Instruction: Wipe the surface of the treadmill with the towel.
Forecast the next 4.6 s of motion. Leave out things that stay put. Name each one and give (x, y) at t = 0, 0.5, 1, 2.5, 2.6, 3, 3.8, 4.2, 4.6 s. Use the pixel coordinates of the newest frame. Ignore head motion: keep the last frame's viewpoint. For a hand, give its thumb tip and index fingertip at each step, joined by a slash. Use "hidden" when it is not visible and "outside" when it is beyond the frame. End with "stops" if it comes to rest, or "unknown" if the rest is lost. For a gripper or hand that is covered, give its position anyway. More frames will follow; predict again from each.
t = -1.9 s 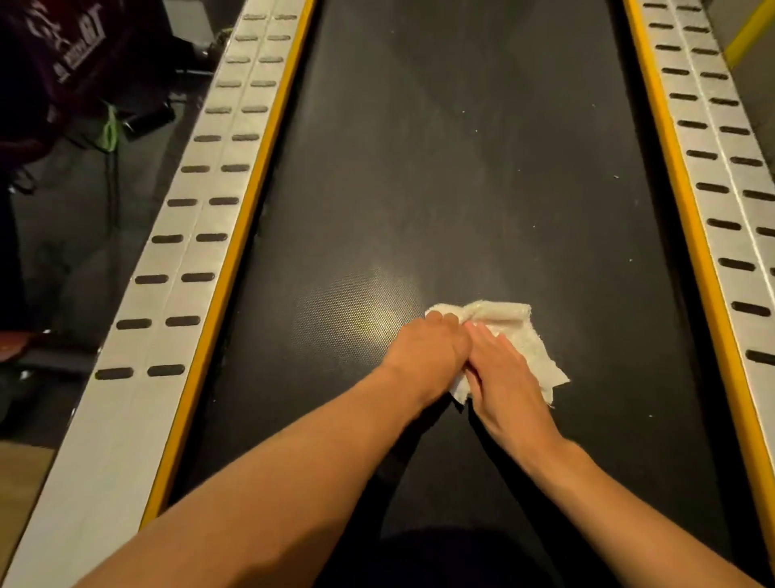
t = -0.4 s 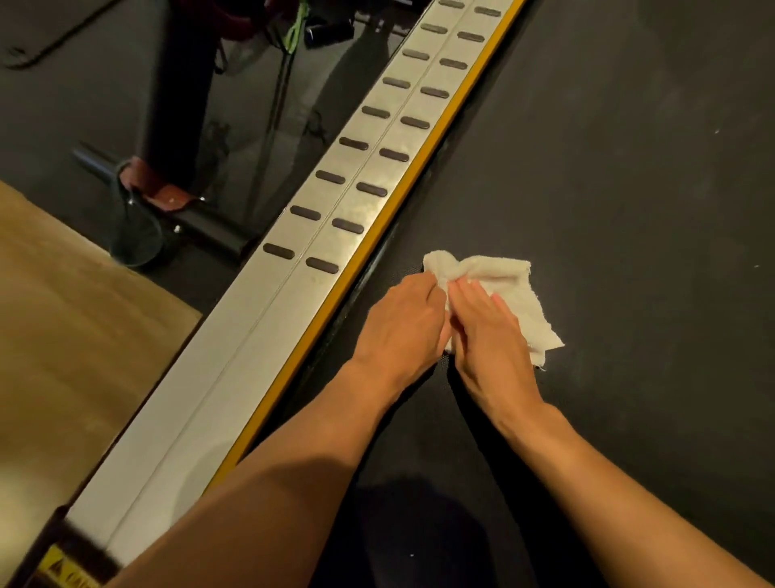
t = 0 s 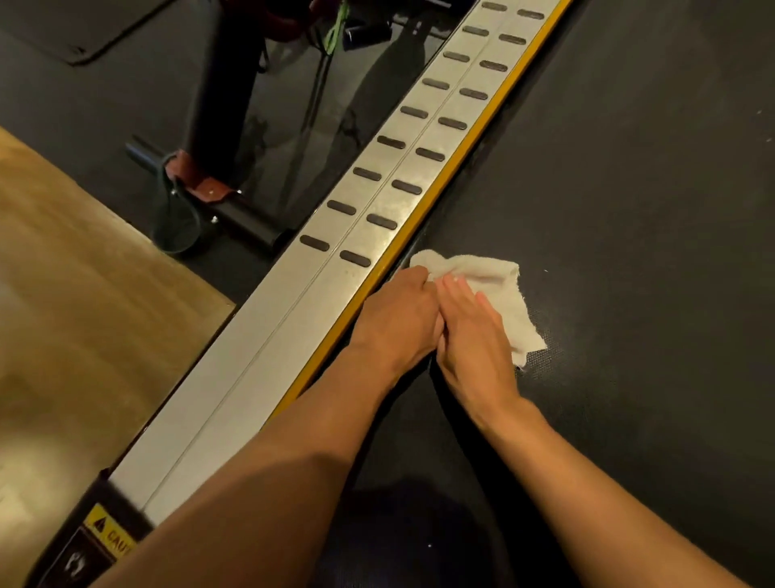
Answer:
white towel: (478, 303) (461, 319) (426, 361) (492, 377) (507, 410) (566, 447) (667, 498) (713, 532) (748, 549)
left hand: (444, 295)/(436, 290) (428, 328)/(425, 306) (383, 386)/(386, 364) (449, 398)/(448, 374) (472, 426)/(467, 400) (517, 450)/(515, 422) (625, 505)/(613, 482) (661, 530)/(652, 506) (699, 546)/(714, 495)
right hand: (448, 327)/(438, 279) (434, 343)/(429, 300) (396, 381)/(397, 330) (481, 389)/(487, 339) (489, 424)/(496, 373) (545, 462)/(547, 403) (657, 537)/(650, 454) outside/(709, 491) outside/(752, 508)

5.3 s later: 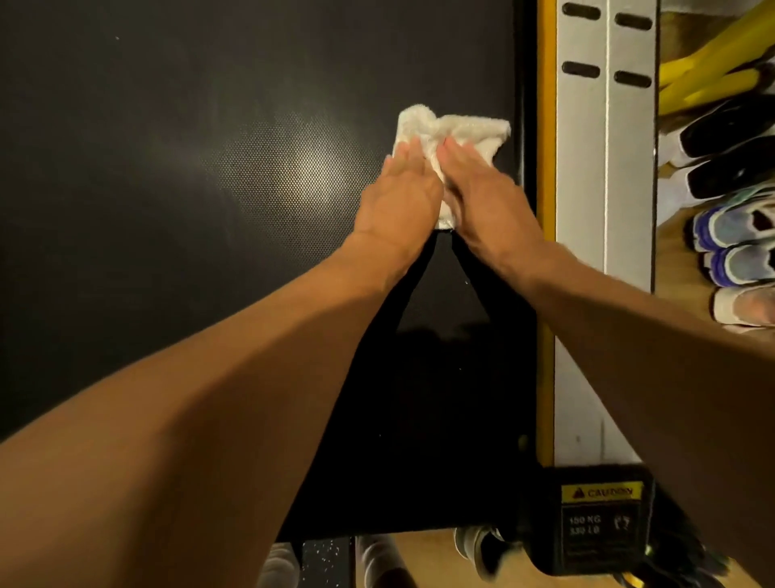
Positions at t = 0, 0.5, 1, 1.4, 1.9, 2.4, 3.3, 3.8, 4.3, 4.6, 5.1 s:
white towel: (448, 161) (482, 257) (473, 294) (457, 300) (391, 334) (292, 312) (172, 333) (93, 373) (60, 371) (65, 394) (146, 387)
left hand: (418, 181)/(419, 143) (455, 280)/(462, 242) (459, 277)/(454, 262) (423, 290)/(430, 272) (347, 326)/(356, 311) (260, 321)/(271, 292) (141, 342)/(142, 320) (71, 388)/(66, 357) (37, 393)/(29, 354) (57, 406)/(47, 383) (131, 406)/(127, 383)
right hand: (425, 192)/(425, 162) (440, 312)/(460, 267) (462, 296)/(473, 271) (448, 299)/(459, 274) (390, 342)/(390, 339) (299, 313)/(292, 301) (167, 327)/(170, 311) (81, 368)/(85, 356) (52, 365)/(51, 356) (65, 408)/(43, 374) (138, 389)/(133, 364)

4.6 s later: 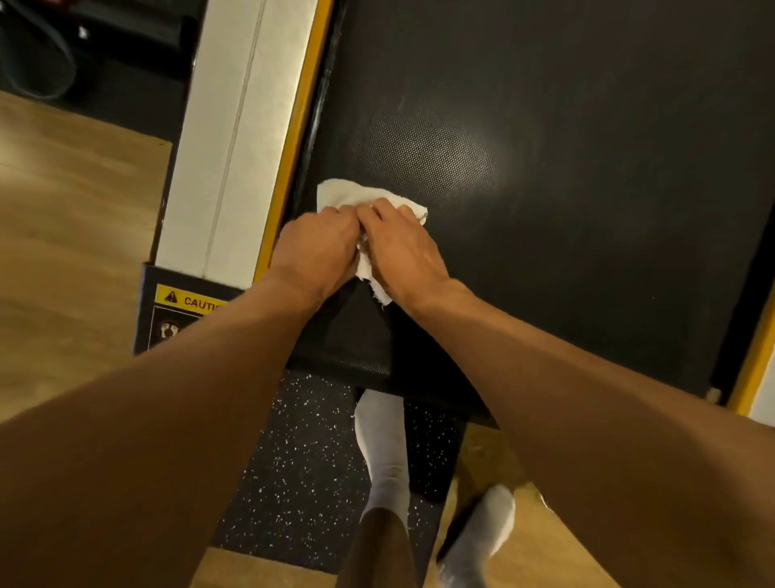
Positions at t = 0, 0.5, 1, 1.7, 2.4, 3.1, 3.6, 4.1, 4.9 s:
white towel: (366, 228) (434, 242) (527, 265) (581, 259) (645, 276) (717, 230) (718, 308) (691, 339) (579, 333)
left hand: (361, 235)/(350, 216) (421, 254)/(412, 236) (511, 275)/(503, 258) (575, 277)/(575, 260) (641, 291)/(652, 243) (699, 267)/(719, 203) (689, 348)/(737, 297) (674, 368)/(710, 328) (557, 359)/(594, 316)
right hand: (367, 238)/(354, 206) (438, 239)/(429, 219) (538, 290)/(529, 257) (566, 290)/(586, 237) (614, 322)/(648, 260) (765, 227)/(724, 233) (739, 342)/(725, 320) (677, 376)/(693, 338) (571, 378)/(586, 328)

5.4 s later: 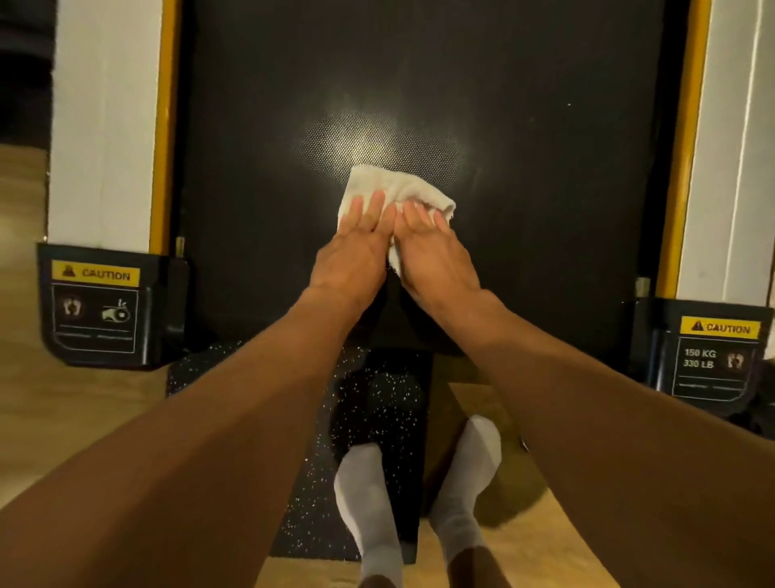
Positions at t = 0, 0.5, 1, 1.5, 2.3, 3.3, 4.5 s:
white towel: (391, 212) (352, 233) (334, 218) (320, 191) (309, 183) (247, 236) (408, 312)
left hand: (370, 246)/(391, 194) (343, 273)/(353, 218) (318, 258)/(331, 202) (328, 228)/(314, 174) (320, 216)/(306, 169) (245, 277)/(240, 227) (412, 337)/(404, 316)
right hand: (401, 248)/(402, 205) (362, 273)/(362, 223) (344, 253)/(338, 202) (331, 217)/(323, 188) (310, 202)/(303, 192) (255, 269)/(236, 221) (406, 353)/(413, 304)

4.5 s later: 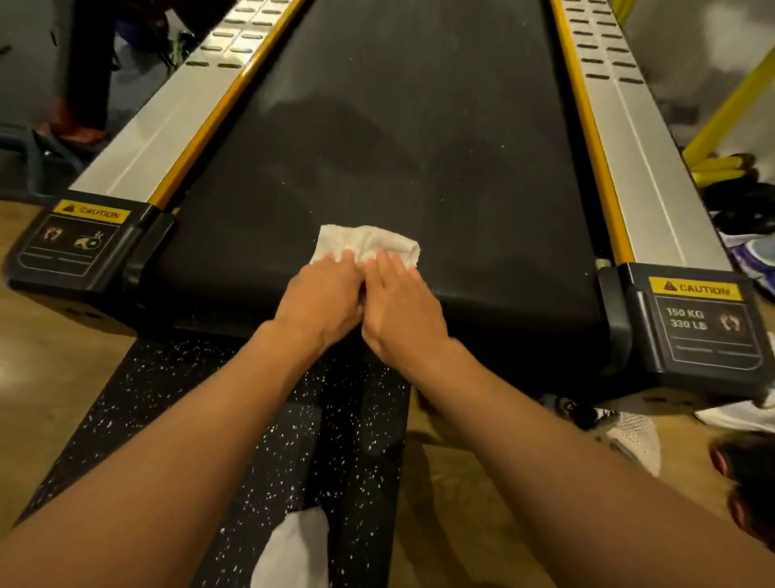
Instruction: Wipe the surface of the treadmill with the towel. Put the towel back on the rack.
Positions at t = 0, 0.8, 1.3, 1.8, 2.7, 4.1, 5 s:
white towel: (366, 256) (497, 291) (542, 317) (419, 305) (252, 293) (643, 209) hidden
left hand: (367, 279)/(363, 268) (494, 304)/(501, 287) (523, 341)/(542, 317) (395, 329)/(409, 309) (245, 321)/(241, 316) (708, 93)/(750, 73) unknown
right hand: (362, 306)/(372, 257) (501, 319)/(503, 288) (542, 352)/(566, 318) (398, 323)/(410, 305) (251, 313)/(243, 285) (724, 243)/(703, 161) unknown

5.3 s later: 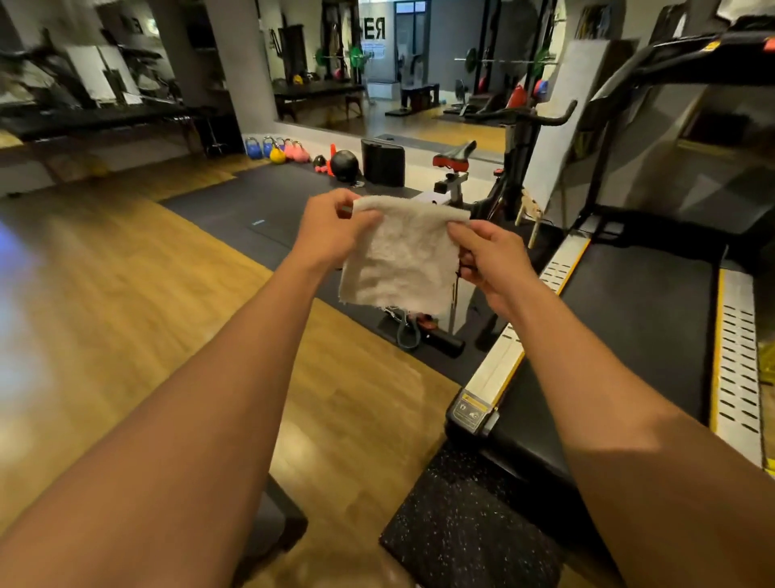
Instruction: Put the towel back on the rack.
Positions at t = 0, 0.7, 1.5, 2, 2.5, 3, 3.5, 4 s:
white towel: (403, 255) (305, 170) (306, 119) (307, 98) (326, 86) (337, 82) (346, 82) (353, 93)
left hand: (378, 208)/(374, 209) (279, 152)/(281, 158) (297, 109)/(296, 110) (299, 93)/(298, 93) (319, 79)/(318, 82) (330, 76)/(328, 78) (339, 80)/(339, 79) (349, 91)/(348, 92)
right hand: (449, 225)/(445, 226) (326, 151)/(324, 160) (314, 115)/(315, 114) (315, 92)/(316, 93) (334, 80)/(334, 82) (344, 79)/(346, 85) (353, 82)/(353, 81) (360, 91)/(359, 92)

